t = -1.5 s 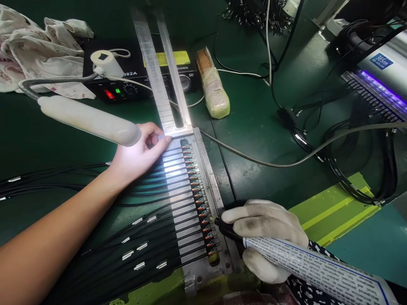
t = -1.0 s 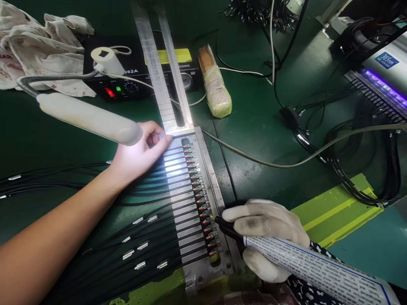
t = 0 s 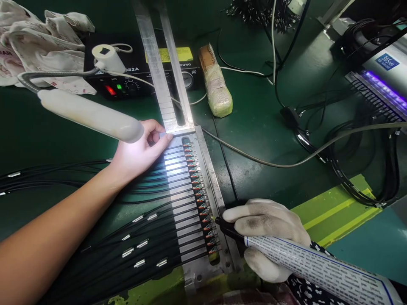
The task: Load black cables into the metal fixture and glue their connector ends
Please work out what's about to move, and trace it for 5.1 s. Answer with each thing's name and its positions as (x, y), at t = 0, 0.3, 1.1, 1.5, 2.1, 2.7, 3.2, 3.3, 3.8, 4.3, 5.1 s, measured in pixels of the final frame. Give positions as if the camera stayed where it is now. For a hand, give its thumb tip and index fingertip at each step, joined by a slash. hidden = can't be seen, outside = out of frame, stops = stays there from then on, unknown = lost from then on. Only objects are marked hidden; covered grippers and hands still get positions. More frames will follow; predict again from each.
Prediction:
glue dispenser tube with black nozzle: (312, 267) (311, 265) (320, 290) (317, 285) (319, 286) (314, 280) (314, 279) (316, 280) (318, 287) (326, 294) (323, 303)
right hand: (251, 243)/(240, 233) (250, 240)/(238, 233) (250, 258)/(242, 251) (252, 254)/(244, 244) (252, 258)/(244, 251) (251, 252)/(242, 244) (251, 248)/(242, 241) (252, 249)/(244, 243) (251, 258)/(243, 249) (258, 262)/(249, 255) (252, 273)/(246, 264)

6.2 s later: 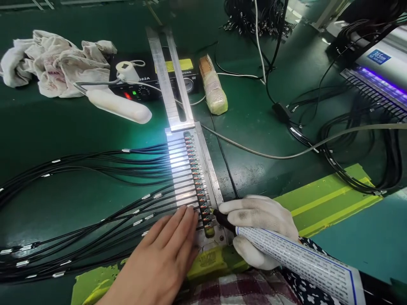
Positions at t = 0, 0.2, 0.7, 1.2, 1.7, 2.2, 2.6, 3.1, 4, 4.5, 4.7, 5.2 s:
glue dispenser tube with black nozzle: (305, 263) (306, 263) (303, 257) (299, 253) (300, 255) (301, 254) (302, 257) (306, 263) (304, 266) (308, 271) (309, 272) (306, 267)
left hand: (194, 254)/(201, 224) (195, 256)/(203, 227) (200, 243)/(202, 224) (200, 246)/(201, 224) (201, 247)/(202, 223) (200, 246)/(202, 222) (201, 246)/(202, 221) (202, 248)/(202, 223) (205, 255)/(206, 234) stops
right hand: (240, 236)/(231, 223) (240, 236)/(232, 223) (239, 234)/(232, 221) (237, 232)/(230, 216) (237, 231)/(230, 219) (237, 232)/(230, 218) (238, 234)/(231, 221) (243, 237)/(237, 224) (239, 242)/(234, 225) (241, 247)/(236, 232) (241, 246)/(236, 233) (241, 242)/(235, 227)

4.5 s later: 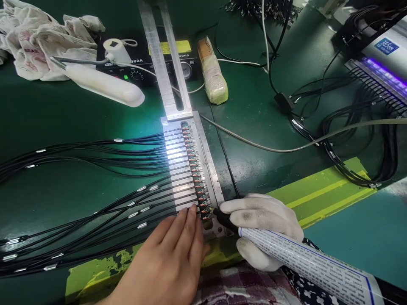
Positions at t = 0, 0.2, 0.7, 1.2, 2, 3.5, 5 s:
glue dispenser tube with black nozzle: (310, 263) (311, 263) (308, 259) (306, 256) (312, 264) (316, 281) (320, 291)
left hand: (200, 247)/(203, 225) (203, 245)/(204, 223) (202, 246)/(204, 224) (203, 245)/(204, 224) (203, 247)/(205, 223) (210, 262)/(209, 234) (212, 273)/(213, 242)
right hand: (241, 239)/(235, 224) (240, 238)/(235, 225) (241, 234)/(235, 219) (239, 232)/(234, 217) (240, 237)/(235, 221) (241, 249)/(239, 234) (250, 257)/(245, 243)

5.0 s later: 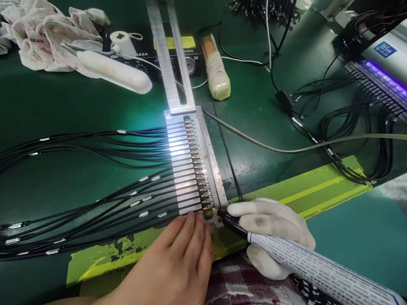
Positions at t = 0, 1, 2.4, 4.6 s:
glue dispenser tube with black nozzle: (315, 268) (312, 273) (310, 269) (404, 187)
left hand: (212, 258)/(213, 231) (209, 257)/(214, 233) (210, 253)/(214, 230) (211, 196)/(203, 202)
right hand: (249, 242)/(245, 227) (244, 246)/(243, 230) (244, 242)/(241, 231) (336, 167)/(314, 158)

